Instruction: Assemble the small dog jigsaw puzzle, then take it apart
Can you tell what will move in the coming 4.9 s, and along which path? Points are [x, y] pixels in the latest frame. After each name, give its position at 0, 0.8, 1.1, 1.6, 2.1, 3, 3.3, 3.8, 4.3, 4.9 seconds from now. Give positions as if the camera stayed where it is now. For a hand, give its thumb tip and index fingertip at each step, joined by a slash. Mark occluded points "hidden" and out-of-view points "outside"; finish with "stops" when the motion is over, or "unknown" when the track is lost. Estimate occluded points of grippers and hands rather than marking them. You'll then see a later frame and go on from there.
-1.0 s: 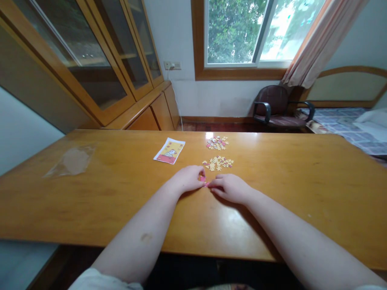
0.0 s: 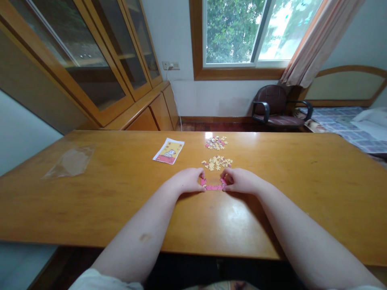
yellow and pink puzzle piece: [204, 162] [204, 162] [204, 162] [204, 162] [204, 162] [204, 164] [203, 165] [210, 175] [215, 175] [225, 171]
left hand: [205, 191]/[203, 180] [208, 194]/[206, 182] [209, 191]/[206, 182] [210, 189]/[207, 182] [203, 171]/[202, 169] [201, 165]/[204, 164] [203, 167]/[202, 166] [206, 177]/[209, 178] [205, 172]/[209, 167] [201, 167]/[204, 165]
right hand: [225, 190]/[223, 181] [228, 192]/[225, 182] [223, 188]/[225, 181] [217, 189]/[223, 183] [222, 172]/[227, 174] [228, 161]/[230, 165] [228, 162]/[230, 165] [219, 178]/[213, 176] [217, 177]/[217, 181] [234, 159]/[233, 167]

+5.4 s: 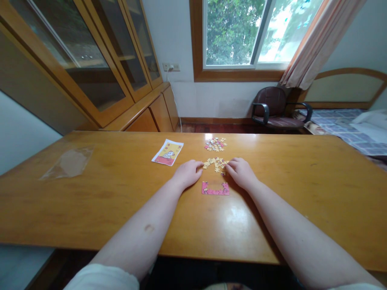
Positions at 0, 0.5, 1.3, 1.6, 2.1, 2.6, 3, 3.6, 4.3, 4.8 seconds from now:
left hand: [201, 170]/[203, 166] [202, 170]/[204, 165] [204, 171]/[205, 162] [210, 176]/[210, 163] [211, 175]/[211, 162] [210, 177]/[216, 173] [207, 172]/[211, 171] [203, 167]/[205, 165] stops
right hand: [226, 165]/[227, 172] [222, 169]/[220, 167] [219, 169]/[220, 160] [218, 170]/[219, 164] [216, 170]/[218, 163] [223, 164]/[220, 169] [227, 161]/[224, 164] [222, 170]/[224, 169] [224, 172]/[226, 172] [223, 170]/[223, 170]

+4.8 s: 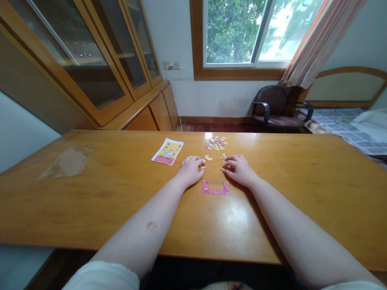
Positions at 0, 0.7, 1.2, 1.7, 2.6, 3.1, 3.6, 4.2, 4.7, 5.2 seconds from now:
yellow and pink puzzle piece: [223, 168] [224, 167] [224, 167] [224, 167] [215, 169] [216, 171] [217, 173] [215, 174] [215, 172] [223, 169]
left hand: [204, 169]/[204, 167] [199, 163]/[198, 160] [192, 163]/[196, 158] [203, 167]/[202, 158] [208, 173]/[211, 165] [211, 177]/[214, 172] [211, 178]/[214, 174] [213, 175]/[212, 175] [213, 172]/[212, 175] [208, 168]/[209, 166]
right hand: [224, 169]/[224, 169] [235, 161]/[231, 161] [237, 160]/[233, 160] [235, 157]/[232, 159] [218, 173]/[215, 169] [218, 174]/[216, 172] [220, 173]/[219, 174] [217, 175]/[218, 176] [216, 173]/[217, 172] [229, 171]/[227, 170]

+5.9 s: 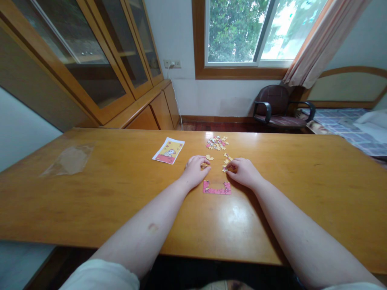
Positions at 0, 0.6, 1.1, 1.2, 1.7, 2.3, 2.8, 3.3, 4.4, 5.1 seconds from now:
left hand: [209, 168]/[210, 166] [209, 168]/[209, 166] [209, 168]/[209, 166] [208, 167]/[209, 166] [208, 167]/[209, 166] [200, 162]/[201, 160] [207, 168]/[209, 164] [202, 164]/[204, 161] [196, 163]/[200, 157] [207, 169]/[209, 159]
right hand: [229, 171]/[228, 170] [227, 170]/[225, 169] [225, 170]/[224, 169] [225, 169]/[224, 169] [225, 169]/[224, 170] [227, 168]/[226, 169] [240, 159]/[235, 159] [246, 161]/[238, 158] [241, 161]/[235, 162] [235, 160]/[234, 162]

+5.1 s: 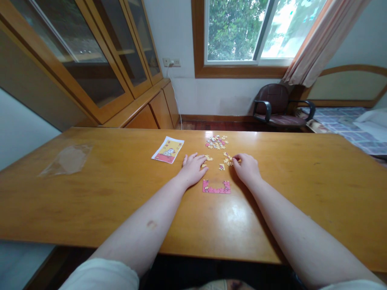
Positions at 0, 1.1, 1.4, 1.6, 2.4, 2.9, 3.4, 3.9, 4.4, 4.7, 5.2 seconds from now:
yellow puzzle piece: hidden hidden hidden hidden [233, 165] [232, 164] [219, 175] stops
left hand: [207, 168]/[209, 158] [207, 167]/[212, 164] [210, 172]/[214, 173] [211, 172]/[215, 172] [211, 172]/[214, 170] [203, 163]/[206, 161] [199, 161]/[202, 160] [203, 163]/[203, 157] [201, 161]/[202, 156] [187, 157]/[190, 156] [189, 159]/[191, 157]
right hand: [234, 159]/[233, 161] [240, 155]/[238, 158] [241, 156]/[238, 158] [240, 157]/[238, 159] [235, 164]/[234, 166] [235, 165]/[234, 165] [220, 175]/[219, 177] [222, 167]/[221, 170] stops

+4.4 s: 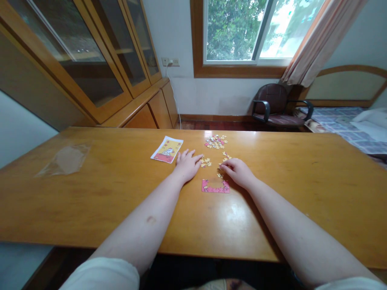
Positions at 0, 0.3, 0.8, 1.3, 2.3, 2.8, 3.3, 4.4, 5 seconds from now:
left hand: [200, 160]/[201, 155] [186, 157]/[189, 156] [188, 158]/[190, 157] [188, 158]/[189, 157] [188, 159]/[187, 158] [188, 159]/[185, 158] [197, 158]/[199, 156] [215, 181]/[218, 168] [216, 182]/[219, 168]

